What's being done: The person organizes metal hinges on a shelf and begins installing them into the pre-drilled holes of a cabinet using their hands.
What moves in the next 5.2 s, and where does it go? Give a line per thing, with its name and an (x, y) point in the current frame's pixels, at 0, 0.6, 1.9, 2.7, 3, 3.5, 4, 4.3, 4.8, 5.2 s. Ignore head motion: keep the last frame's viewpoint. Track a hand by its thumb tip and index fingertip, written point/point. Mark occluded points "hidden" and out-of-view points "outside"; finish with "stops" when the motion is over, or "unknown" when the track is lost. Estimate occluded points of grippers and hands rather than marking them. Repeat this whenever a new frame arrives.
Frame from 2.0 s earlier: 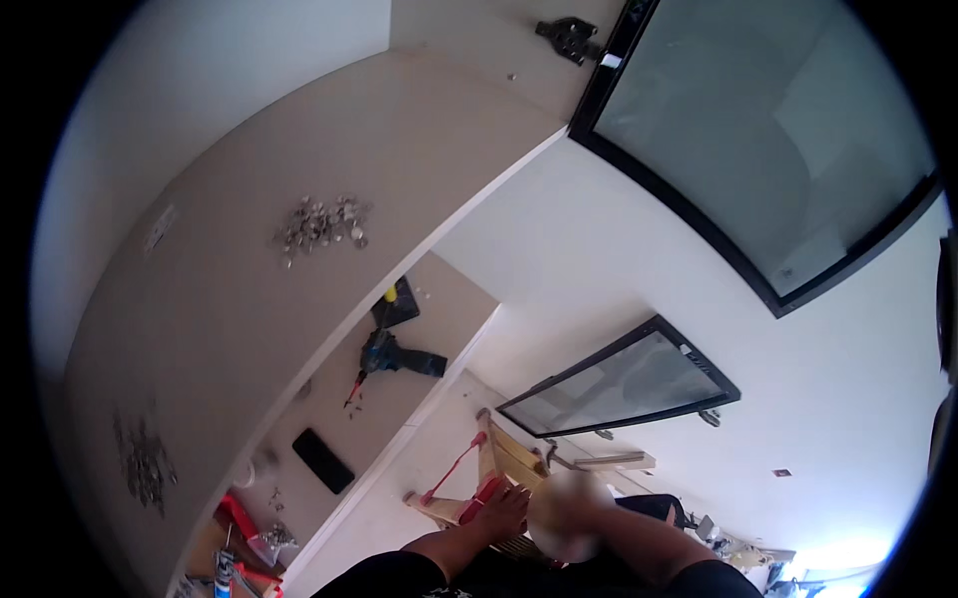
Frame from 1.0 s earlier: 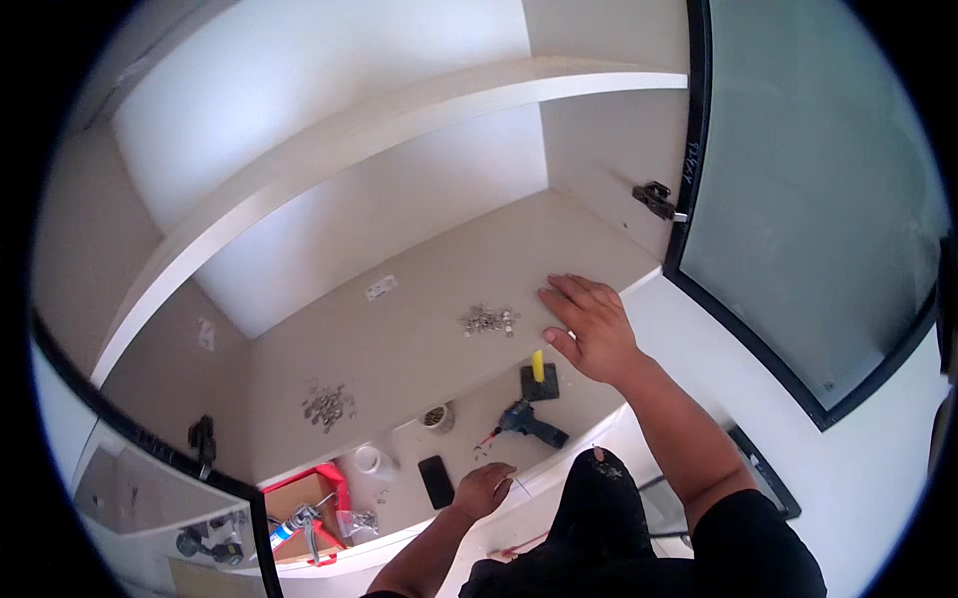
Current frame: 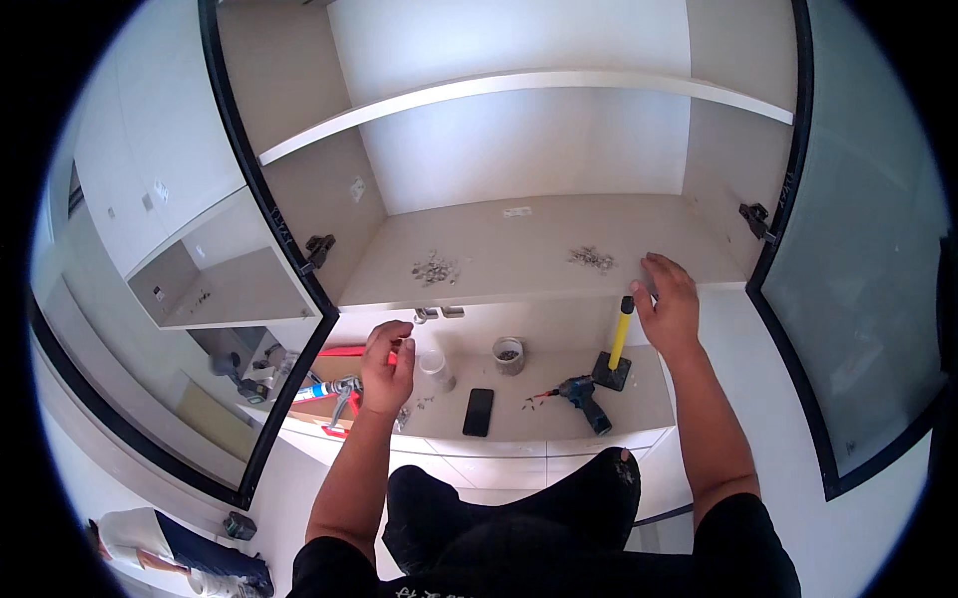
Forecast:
handful of small metal fittings: (434, 271) (434, 271) (430, 273) (445, 331) (429, 374) (432, 301) (442, 201) (451, 132) stops
left hand: (410, 340)/(408, 327) (435, 497)/(434, 492) (415, 331)/(449, 324) (426, 310)/(443, 298) (408, 346)/(414, 364) (415, 245)/(428, 299) (464, 84)/(450, 98) (406, 81)/(413, 87) (388, 126)/(412, 101) (391, 126)/(393, 115)
right hand: (636, 286)/(646, 264) (451, 275)/(422, 265) (449, 285)/(434, 285) (480, 262)/(463, 258) (520, 239)/(501, 232) (559, 104)/(565, 77) (559, 138)/(572, 101) (565, 129)/(574, 102) (486, 109)/(481, 106) (489, 104)/(492, 107)

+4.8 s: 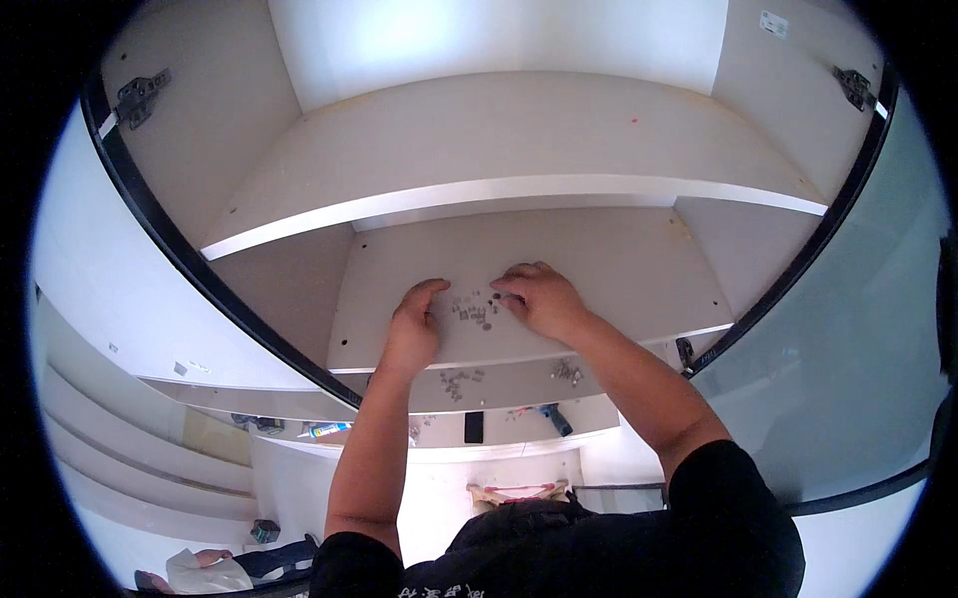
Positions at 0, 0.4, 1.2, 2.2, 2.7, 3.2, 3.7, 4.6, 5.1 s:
left hand: (426, 313)/(442, 285) (434, 325)/(432, 311) (496, 366)/(500, 340) (489, 362)/(494, 341) (481, 364)/(488, 343) (485, 367)/(492, 341) (486, 371)/(494, 347) (492, 368)/(499, 347) (485, 362)/(494, 341)
right hand: (507, 301)/(500, 289) (508, 293)/(508, 288) (358, 335)/(358, 330) (401, 294)/(382, 293) (462, 298)/(459, 292) (467, 295)/(471, 288) (382, 256)/(387, 249) (371, 242)/(386, 237) (487, 254)/(480, 249)

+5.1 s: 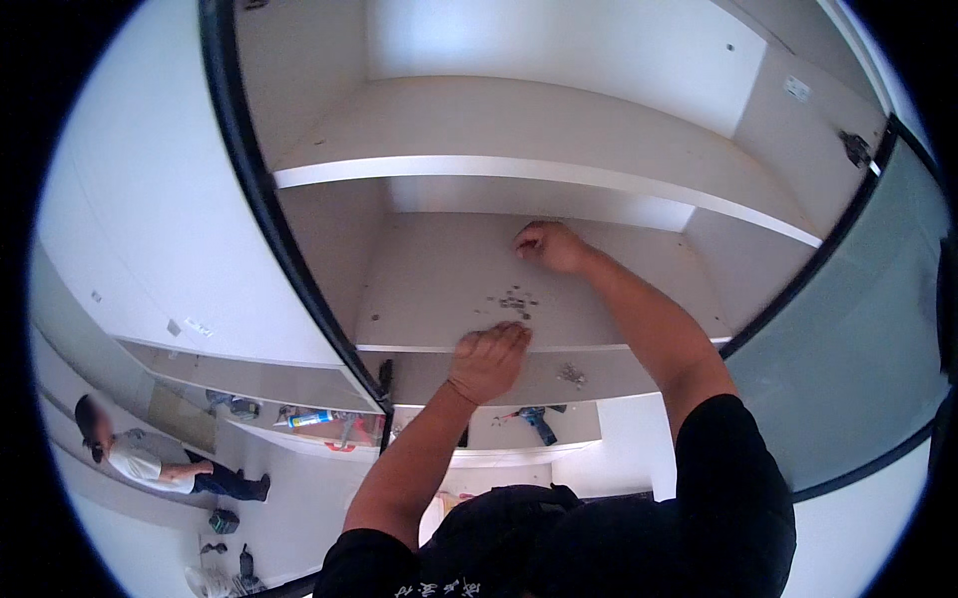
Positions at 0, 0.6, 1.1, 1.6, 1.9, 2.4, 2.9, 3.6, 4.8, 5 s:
left hand: (513, 356)/(527, 335) (490, 358)/(503, 332) (497, 351)/(505, 325) (508, 353)/(519, 325) (501, 356)/(511, 329) (504, 354)/(511, 330) (509, 359)/(515, 334) (469, 322)/(467, 308) stops
right hand: (521, 254)/(514, 248) (501, 290)/(497, 288) (497, 283)/(493, 275) (519, 276)/(517, 265) (682, 310)/(683, 302) (699, 369)/(698, 364) (654, 372)/(655, 366) (554, 350)/(554, 330) (712, 348)/(715, 325) (711, 346)/(714, 324)

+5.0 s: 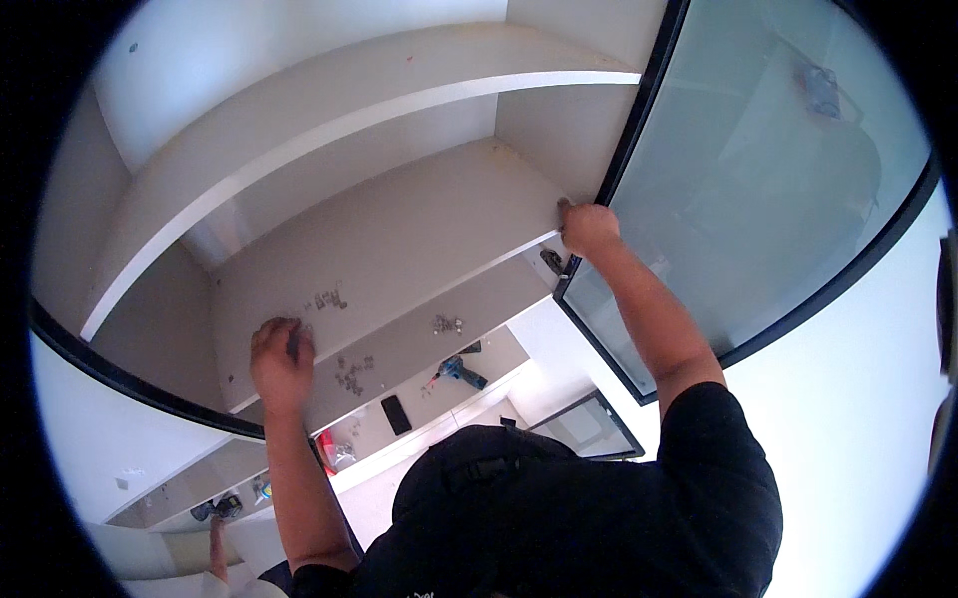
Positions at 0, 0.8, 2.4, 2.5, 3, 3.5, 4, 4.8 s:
left hand: (302, 340)/(294, 325) (300, 340)/(292, 326) (295, 318)/(291, 307) (294, 314)/(291, 303) (306, 310)/(306, 302) (298, 310)/(295, 305) stops
right hand: (571, 230)/(565, 206) (564, 220)/(568, 211) (501, 250)/(491, 239) (475, 258)/(463, 247) (370, 319)/(369, 301) (478, 168)/(492, 157) (489, 162)/(494, 158) (503, 153)/(502, 149)

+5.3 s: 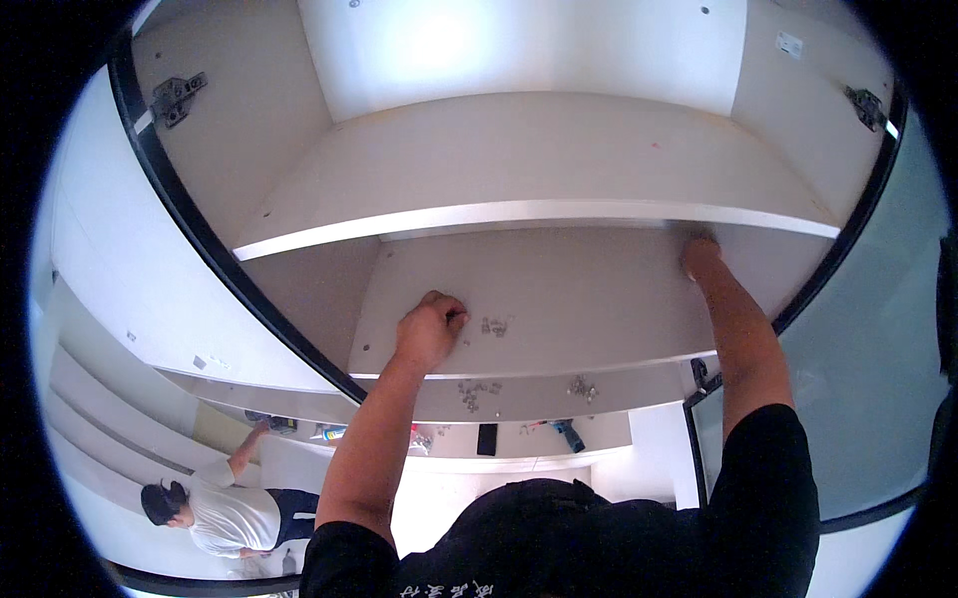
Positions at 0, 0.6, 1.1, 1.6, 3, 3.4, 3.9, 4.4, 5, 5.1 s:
left hand: (468, 316)/(463, 311) (459, 323)/(457, 316) (442, 380)/(443, 365) (290, 231)/(291, 223) (256, 245)/(269, 214) (255, 238)/(273, 212) (279, 240)/(273, 202) (324, 233)/(299, 200) stops
right hand: (694, 255)/(693, 242) (520, 334)/(517, 322) (513, 371)/(519, 347) (519, 360)/(524, 351) (519, 360)/(524, 353) (518, 358)/(523, 349) (771, 259)/(767, 258) (816, 200)/(817, 196) (821, 215)/(813, 201) (821, 212)/(811, 202)

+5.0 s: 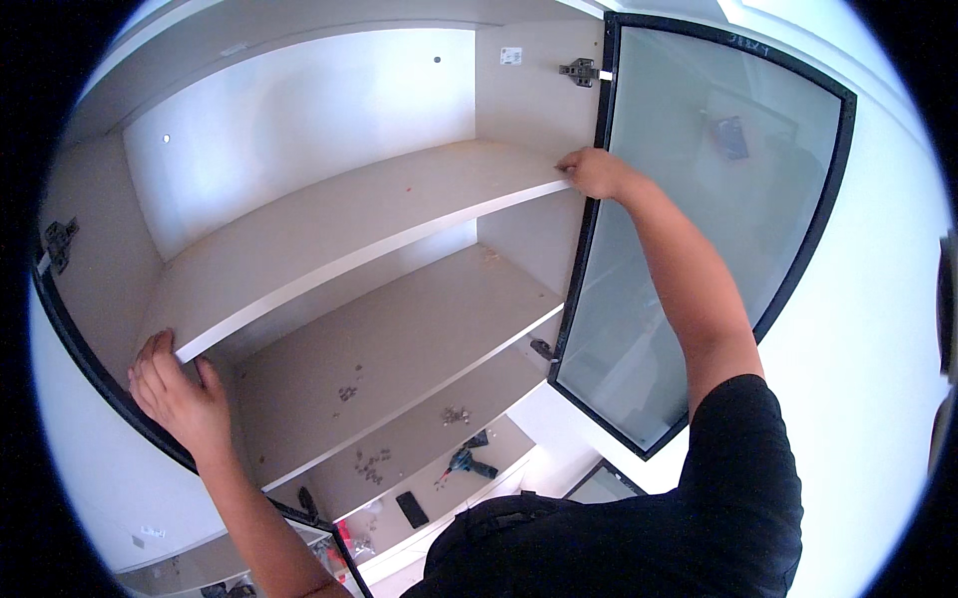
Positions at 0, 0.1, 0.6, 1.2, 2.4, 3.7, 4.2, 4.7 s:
left hand: (187, 359)/(161, 331) (187, 363)/(161, 334) (185, 362)/(160, 335) (180, 362)/(157, 334) (186, 363)/(163, 332) (322, 424)/(317, 410) (329, 402)/(330, 391) (339, 403)/(342, 394)
right hand: (568, 174)/(559, 169) (566, 172)/(557, 170) (564, 168)/(553, 170) (563, 165)/(559, 173) (569, 178)/(566, 168) (572, 178)/(562, 167) (432, 346)/(415, 335) (367, 369)/(355, 365)

